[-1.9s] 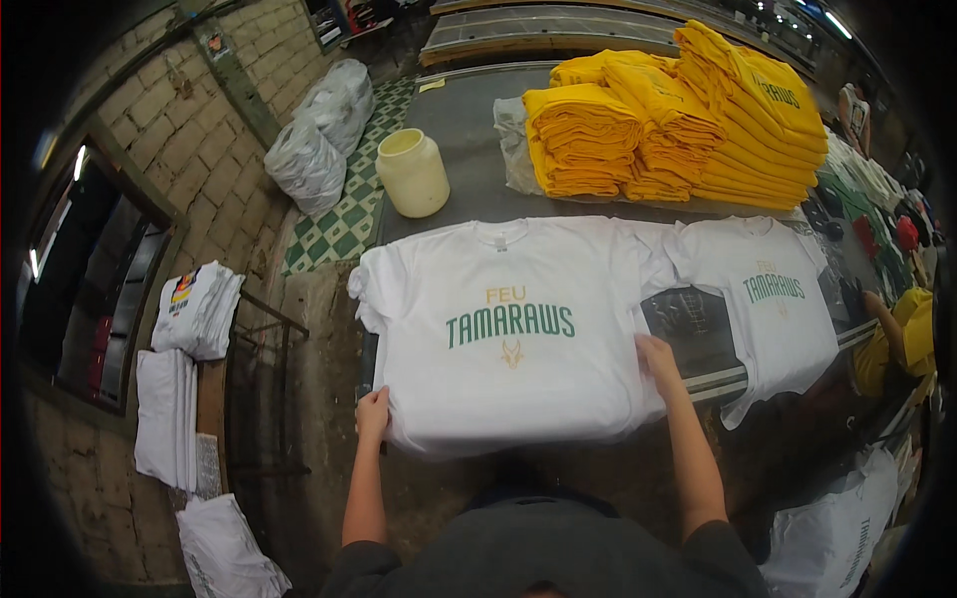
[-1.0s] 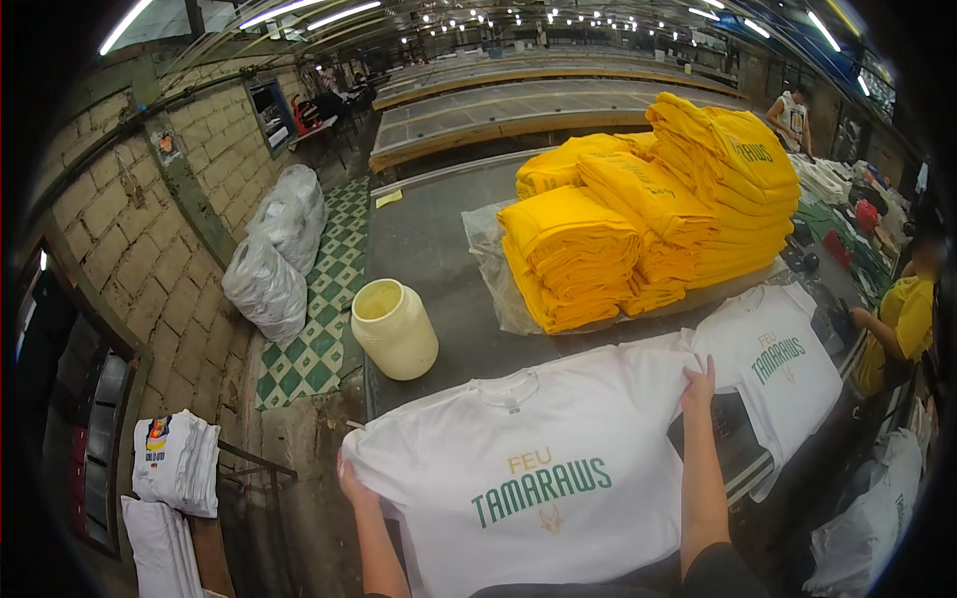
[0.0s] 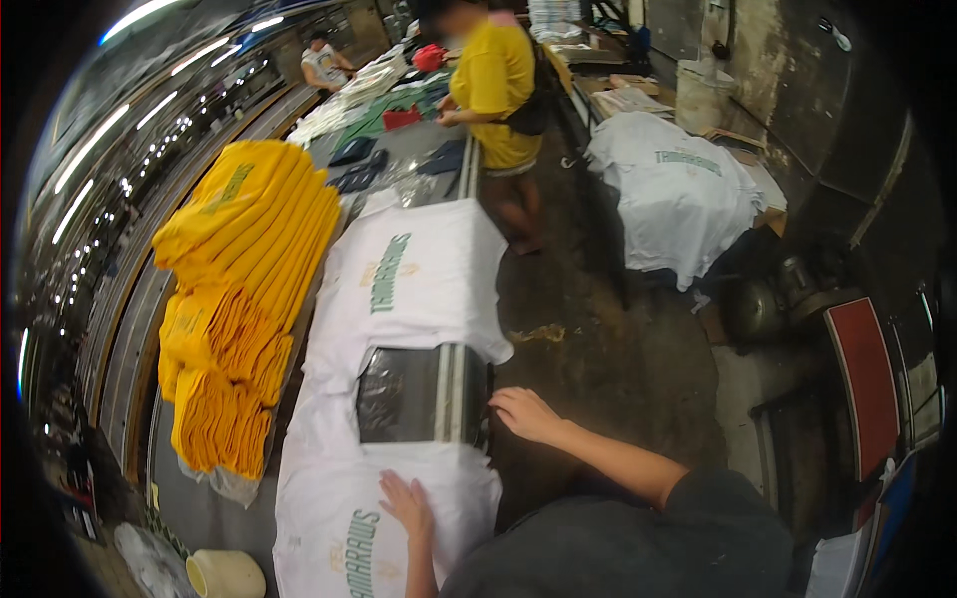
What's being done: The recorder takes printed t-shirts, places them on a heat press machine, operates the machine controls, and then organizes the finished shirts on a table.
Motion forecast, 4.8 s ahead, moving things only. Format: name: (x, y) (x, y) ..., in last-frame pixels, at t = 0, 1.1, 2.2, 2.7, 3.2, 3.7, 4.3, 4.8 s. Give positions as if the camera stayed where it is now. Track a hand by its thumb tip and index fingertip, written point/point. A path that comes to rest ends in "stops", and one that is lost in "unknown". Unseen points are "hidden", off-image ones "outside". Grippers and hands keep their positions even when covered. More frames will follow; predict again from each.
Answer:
white printed t-shirt: (680, 182) (680, 182) (676, 185) (731, 271) (794, 323) (820, 353) (859, 380) (836, 395)
left hand: (416, 482)/(391, 471) (680, 196)/(683, 183) (687, 155)/(692, 157) (719, 205)/(724, 204) (772, 194)/(777, 196) (805, 213)/(811, 213) (883, 251)/(878, 249) (836, 322)/(832, 316)
right hand: (502, 414)/(495, 405) (732, 354)/(730, 351) (748, 242)/(754, 229) (803, 290)/(804, 283) (872, 407)/(875, 404) (886, 465)/(888, 465) unknown

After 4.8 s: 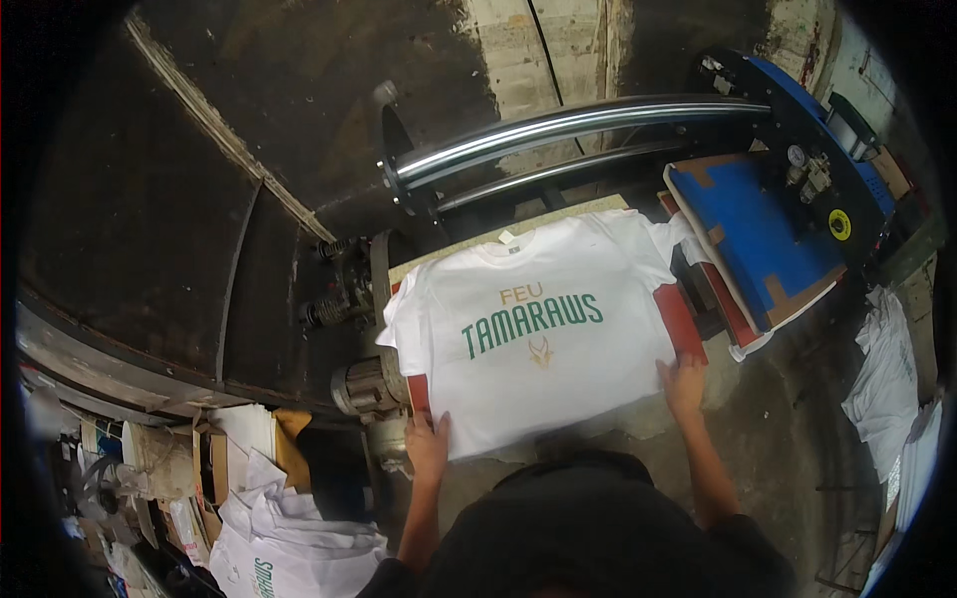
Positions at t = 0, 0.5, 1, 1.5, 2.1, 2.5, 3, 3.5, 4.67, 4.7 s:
white printed t-shirt: (535, 336) (538, 355) (517, 337) (499, 343) (518, 334) stops
blue heat press head: (792, 217) (792, 217) (852, 236) (836, 233) (785, 225) (741, 255) (638, 333) (538, 392) (661, 394) (661, 394)
left hand: (440, 416)/(429, 419) (450, 454)/(443, 458) (518, 350)/(510, 328) (622, 375)/(615, 346) (545, 522)/(538, 524) (523, 545)/(522, 538) (516, 575)/(516, 566) (511, 569)/(510, 563) (581, 511)/(579, 504) (599, 501)/(597, 491)
right hand: (663, 360)/(680, 355) (687, 379)/(694, 372) (850, 291)/(867, 273) (841, 287)/(853, 271) (837, 287)/(846, 267) (805, 307)/(817, 287) (783, 341)/(786, 317) (712, 388)/(744, 351) (647, 478)/(676, 430) (661, 481)/(681, 432)

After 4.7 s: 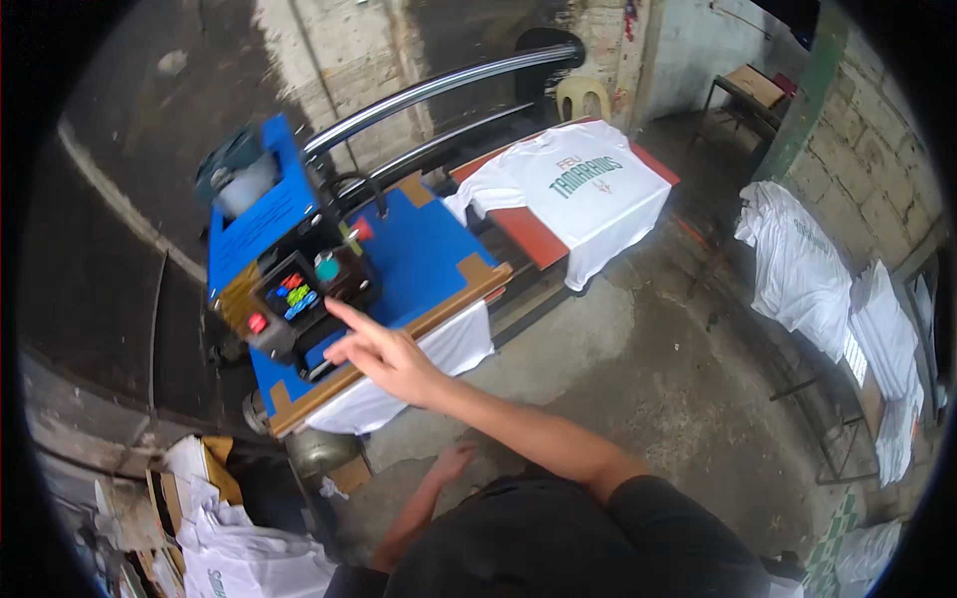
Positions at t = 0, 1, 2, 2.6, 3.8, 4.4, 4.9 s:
white printed t-shirt: (588, 182) (707, 275) hidden hidden hidden hidden hidden
left hand: (472, 455)/(472, 448) (680, 322)/(678, 334) outside unknown
right hand: (359, 351)/(344, 300) (681, 499)/(674, 493) outside unknown

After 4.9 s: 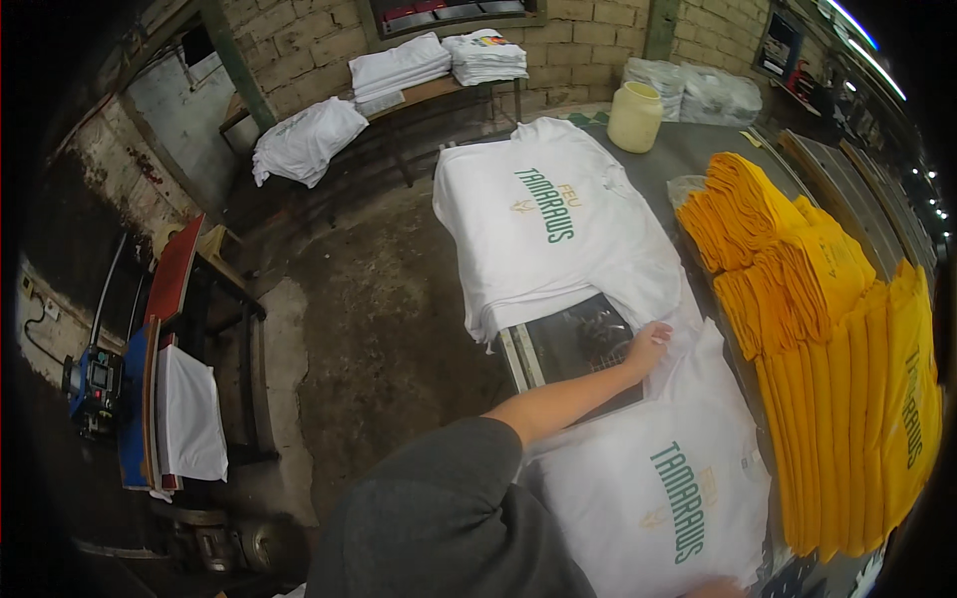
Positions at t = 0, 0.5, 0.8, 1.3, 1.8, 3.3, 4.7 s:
white printed t-shirt: (670, 501) (597, 530) stops
white printed t-shirt: (307, 139) (307, 139) (307, 139) (307, 139) (307, 139) (303, 140) (253, 154)
left hand: (664, 348)/(667, 330) (493, 367)/(501, 367) (351, 353)/(360, 349) (304, 297)/(310, 294) (283, 341)/(284, 344) (260, 145)/(261, 146) (206, 178)/(202, 184)
right hand: (738, 567)/(753, 580) (615, 390)/(642, 381) (624, 384)/(645, 381) (445, 211)/(446, 193) (382, 158)/(380, 157) (338, 122)/(342, 125) (259, 115)/(252, 120)

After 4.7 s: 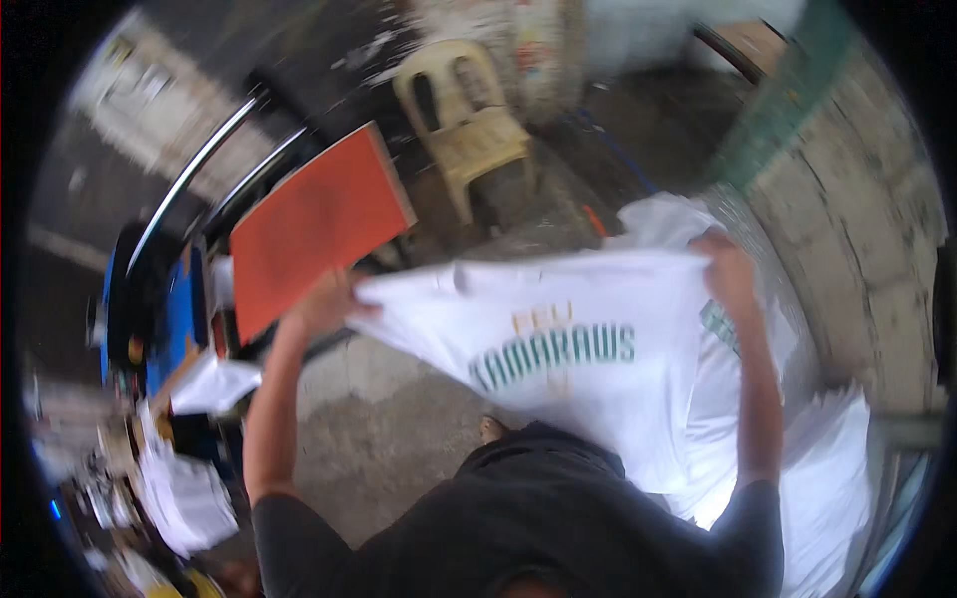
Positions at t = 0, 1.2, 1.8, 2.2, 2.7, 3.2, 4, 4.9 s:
white printed t-shirt: (553, 351) (299, 387) (234, 359) (238, 281) (312, 237) (319, 253) (317, 246) (295, 315)
left hand: (372, 307)/(366, 287) (237, 468)/(229, 458) (168, 432)/(162, 421) (154, 299)/(149, 295) (256, 285)/(248, 288) (255, 322)/(250, 324) (281, 236)/(265, 230) (340, 476)/(341, 480)
right hand: (719, 262)/(700, 242) (459, 158)/(448, 150) (441, 128)/(445, 127) (412, 62)/(422, 58) (391, 167)/(399, 161) (398, 214)/(404, 208) (347, 162)/(343, 150) (152, 381)/(142, 386)

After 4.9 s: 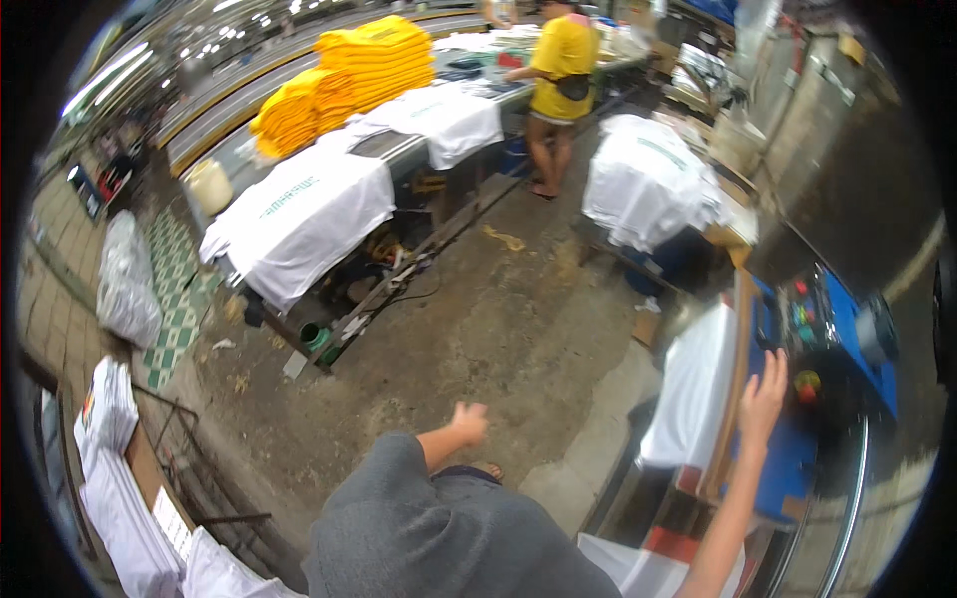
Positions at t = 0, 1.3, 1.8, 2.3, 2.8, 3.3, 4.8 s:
white printed t-shirt: (691, 389) (691, 389) (691, 389) (691, 389) (691, 389) (691, 389) (734, 369)
blue heat press head: (800, 374) (797, 452) (736, 582) outside outside outside hidden
left hand: (481, 438)/(481, 428) outside (524, 596)/(520, 591) outside outside (487, 536)/(484, 538) (611, 294)/(609, 294)
right hand: (760, 381)/(772, 356) (745, 455)/(769, 427) (685, 583)/(714, 572) outside outside outside (691, 364)/(689, 366)

